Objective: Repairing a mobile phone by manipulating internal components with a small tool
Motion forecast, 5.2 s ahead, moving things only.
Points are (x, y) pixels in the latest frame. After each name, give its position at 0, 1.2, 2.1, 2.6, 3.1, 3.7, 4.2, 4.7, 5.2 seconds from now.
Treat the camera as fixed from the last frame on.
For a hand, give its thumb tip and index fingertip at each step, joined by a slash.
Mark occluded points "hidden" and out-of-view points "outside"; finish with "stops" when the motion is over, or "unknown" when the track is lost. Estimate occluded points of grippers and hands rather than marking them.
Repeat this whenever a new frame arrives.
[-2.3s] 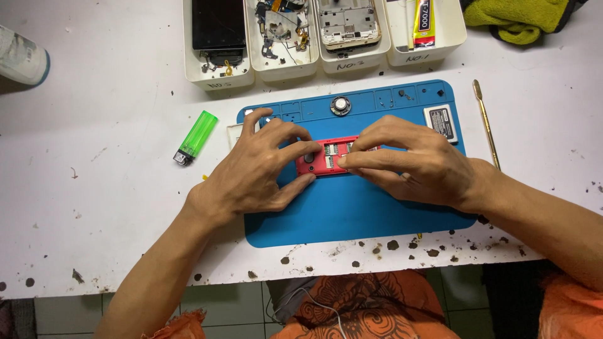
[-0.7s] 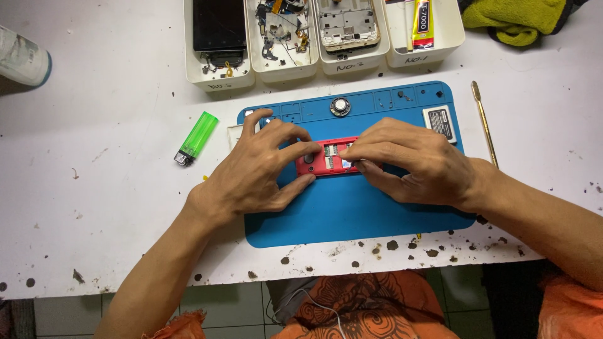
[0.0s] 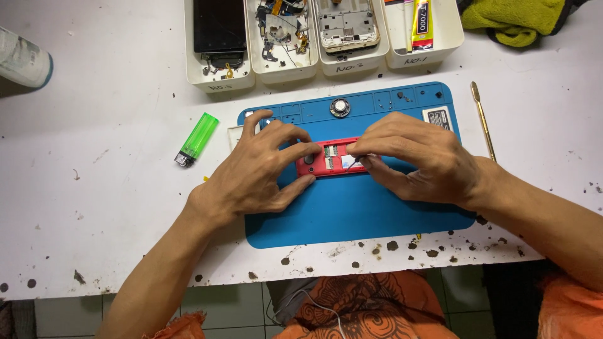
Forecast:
small black-handled screwdriver: (359, 159) (399, 81) (399, 94) (412, 83) (372, 108) hidden hidden (373, 107) (378, 147)
left hand: (315, 180)/(320, 149) (316, 180)/(321, 147) (316, 180)/(321, 149) (316, 179)/(321, 148) (306, 187)/(312, 140) (303, 184)/(310, 144) (301, 184)/(311, 140) (304, 186)/(313, 139) (303, 178)/(316, 144)
right hand: (363, 167)/(356, 151) (396, 93)/(392, 73) (395, 105)/(387, 92) (394, 99)/(396, 86) (355, 115)/(348, 98) (354, 125)/(337, 98) (368, 121)/(338, 97) (380, 119)/(367, 99) (368, 193)/(364, 152)

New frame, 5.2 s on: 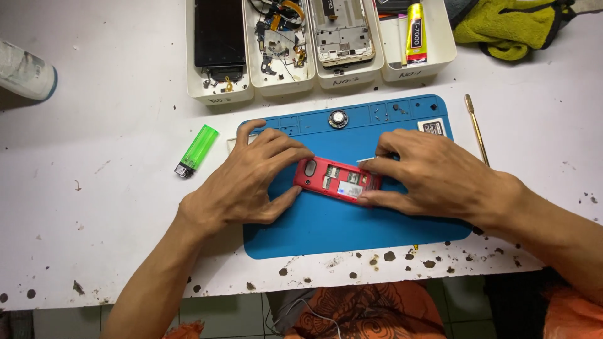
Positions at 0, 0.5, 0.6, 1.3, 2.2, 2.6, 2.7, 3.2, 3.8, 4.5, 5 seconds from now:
red mobile phone: (337, 181) (338, 190) (339, 191) (338, 194) (340, 193) (339, 184) (336, 181) (329, 175) stops
small black-handled screwdriver: (375, 159) (374, 185) (372, 188) (368, 195) (397, 157) (390, 159) (399, 163) (401, 138) (378, 172) (371, 172) hidden
left hand: (301, 190)/(313, 157) (309, 175)/(311, 162) (312, 176)/(314, 160) (324, 179)/(327, 163) (340, 223)/(344, 168) (324, 208)/(333, 171) (320, 205)/(332, 161) (316, 197)/(327, 153) (317, 196)/(327, 157) stops
right hand: (366, 205)/(362, 164) (366, 223)/(372, 195) (365, 225)/(372, 199) (364, 224)/(361, 207) (395, 186)/(371, 158) (392, 184)/(372, 152) (393, 178)/(378, 156) (384, 169)/(371, 141) (381, 177)/(375, 155) (377, 185)/(367, 165) (373, 191)/(366, 172)

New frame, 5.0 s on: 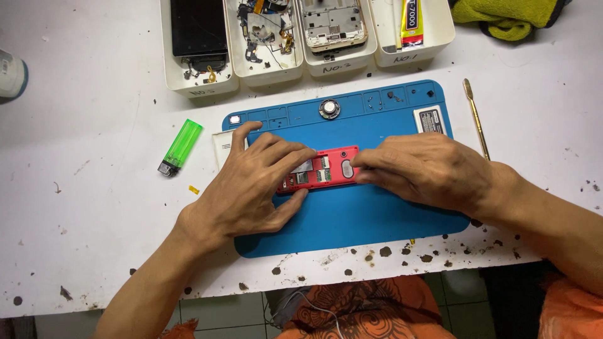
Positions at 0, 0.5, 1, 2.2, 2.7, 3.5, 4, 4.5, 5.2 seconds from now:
left hand: (307, 191)/(315, 153) (307, 192)/(317, 154) (308, 191)/(317, 155) (319, 195)/(321, 152) (360, 179)/(372, 142) (316, 190)/(324, 164) stops
right hand: (365, 185)/(357, 165) (364, 191)/(355, 169) (362, 188)/(356, 167) (369, 178)/(351, 151) (362, 182)/(372, 168) (364, 182)/(371, 165) (369, 191)/(369, 170) (370, 191)/(365, 170) (370, 190)/(361, 170)

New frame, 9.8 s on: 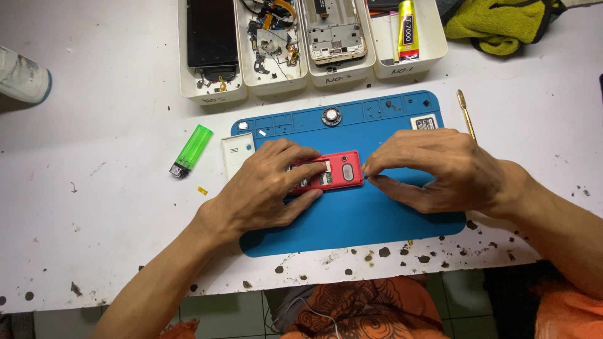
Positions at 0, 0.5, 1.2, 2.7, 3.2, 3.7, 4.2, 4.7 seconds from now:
small black-handled screwdriver: (367, 175) hidden hidden (377, 171) (393, 109) (391, 123) (396, 132) (399, 130)
right hand: (373, 185)/(369, 173) (371, 191)/(369, 174) (375, 183)/(362, 172) (379, 184)/(370, 165) (398, 113)/(397, 104) (385, 132)/(381, 119) (384, 135)/(372, 123) (383, 138)/(373, 121)

